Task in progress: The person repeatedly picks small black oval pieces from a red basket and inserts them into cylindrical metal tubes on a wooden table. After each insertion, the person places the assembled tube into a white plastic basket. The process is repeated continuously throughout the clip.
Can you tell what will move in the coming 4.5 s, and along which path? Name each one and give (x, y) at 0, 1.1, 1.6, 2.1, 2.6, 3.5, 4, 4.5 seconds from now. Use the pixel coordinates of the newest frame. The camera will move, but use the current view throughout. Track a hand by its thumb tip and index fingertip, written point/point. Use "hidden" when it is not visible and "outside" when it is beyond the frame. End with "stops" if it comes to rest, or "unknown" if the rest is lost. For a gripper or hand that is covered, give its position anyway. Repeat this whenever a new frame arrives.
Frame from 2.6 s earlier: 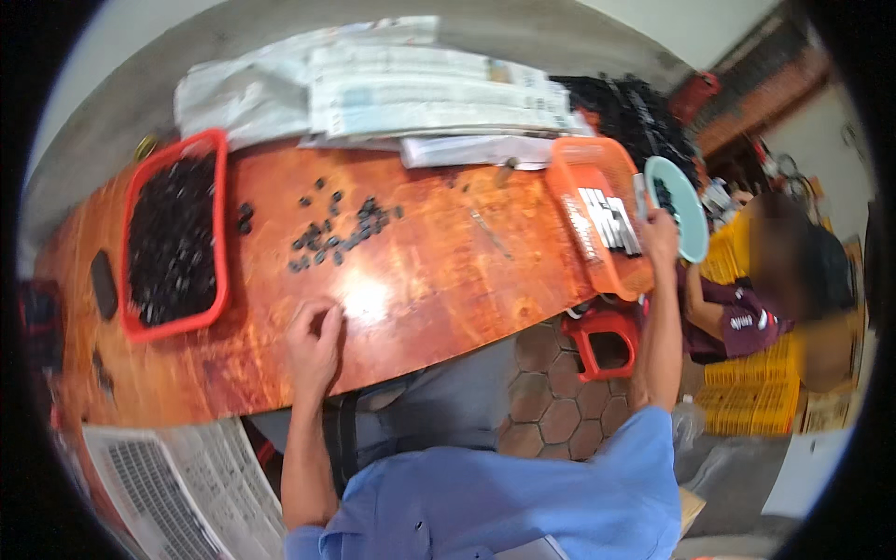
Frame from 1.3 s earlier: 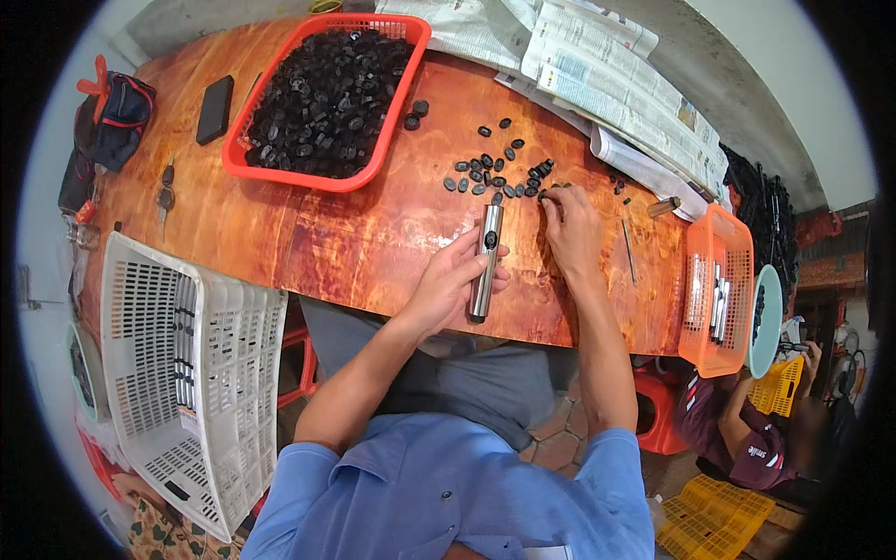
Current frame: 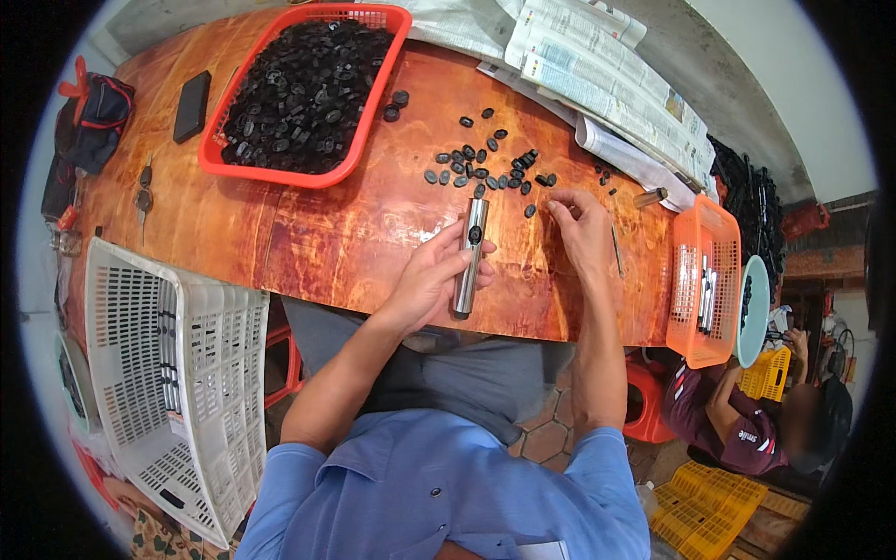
silver metal tube: (470, 258) (472, 261) (469, 299) (474, 318) (485, 314) (483, 259) (485, 265) (483, 268)
small black oval piece: (529, 211) (479, 242) (486, 261) (492, 279) (498, 297) hidden hidden hidden
left hand: (469, 248)/(477, 220) (475, 251)/(482, 219) (474, 265)/(493, 281) (488, 285)/(504, 305) (499, 296)/(510, 301) (470, 275)/(483, 246) (476, 280)/(483, 254) (477, 285)/(484, 257)
right hand: (553, 203)/(555, 197) (489, 252)/(490, 235) (502, 257)/(504, 238) (506, 271)/(500, 264) (525, 269)/(522, 251) (515, 259)/(510, 245) (516, 273)/(515, 258) (506, 237)/(509, 236)

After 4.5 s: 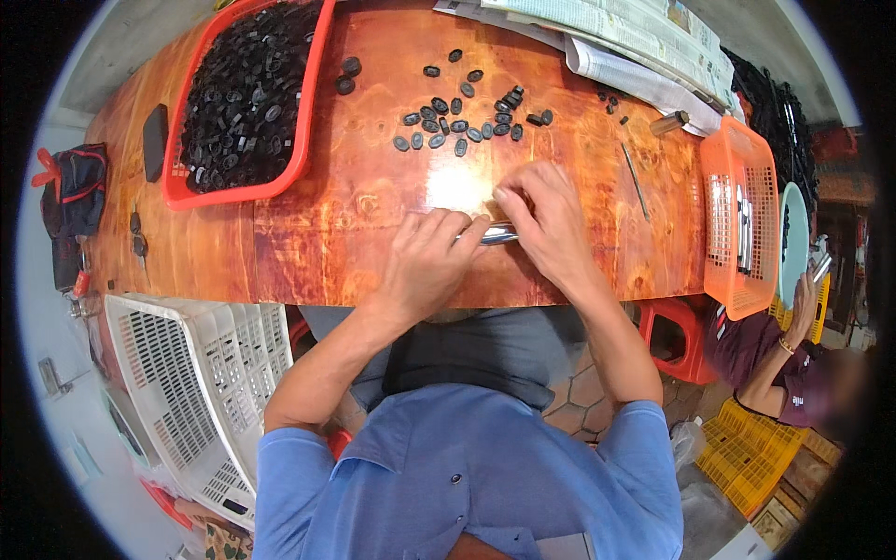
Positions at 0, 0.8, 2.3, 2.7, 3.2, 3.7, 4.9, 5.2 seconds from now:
silver metal tube: (484, 234) (486, 250) (475, 277) (482, 260) (271, 307) (196, 400) (221, 402) hidden
left hand: (482, 252)/(484, 221) (479, 268)/(483, 232) (475, 316)/(487, 267) (497, 286)/(491, 238) (271, 310)/(255, 260) (204, 403)/(196, 400) (241, 393)/(234, 389) (236, 398)/(224, 394)
right hand: (504, 196)/(510, 192) (495, 200)/(512, 161) (535, 167)/(534, 156) (532, 164)/(530, 159) (549, 157)/(550, 150) (549, 149)/(553, 140) (541, 163)/(549, 150) (516, 177)/(526, 161)

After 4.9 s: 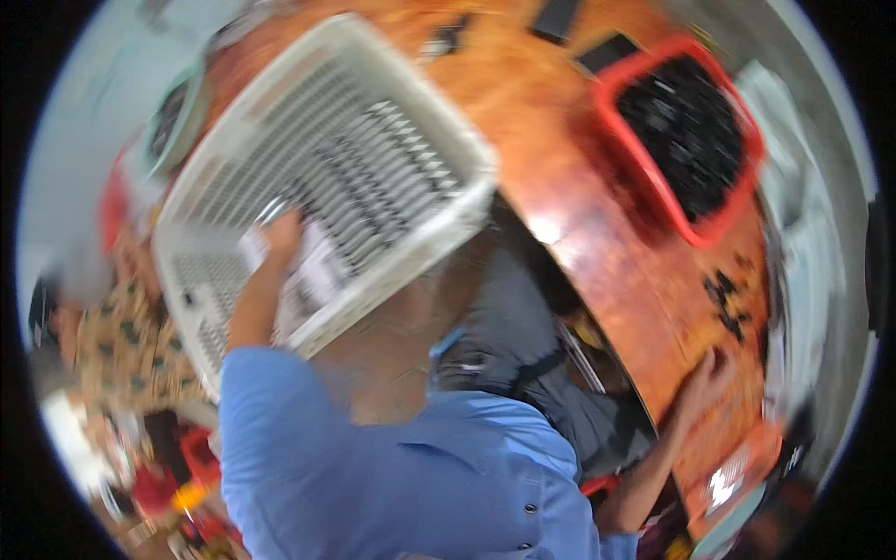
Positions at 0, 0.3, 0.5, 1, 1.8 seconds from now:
left hand: (299, 226)/(296, 215) (287, 223)/(280, 208) (275, 187)/(267, 178) (230, 81)/(218, 70) (671, 351)/(678, 341)
right hand: (712, 351)/(718, 348) (700, 346)/(712, 344) (700, 348)/(709, 346) (730, 425)/(741, 421) (705, 508)/(709, 509)

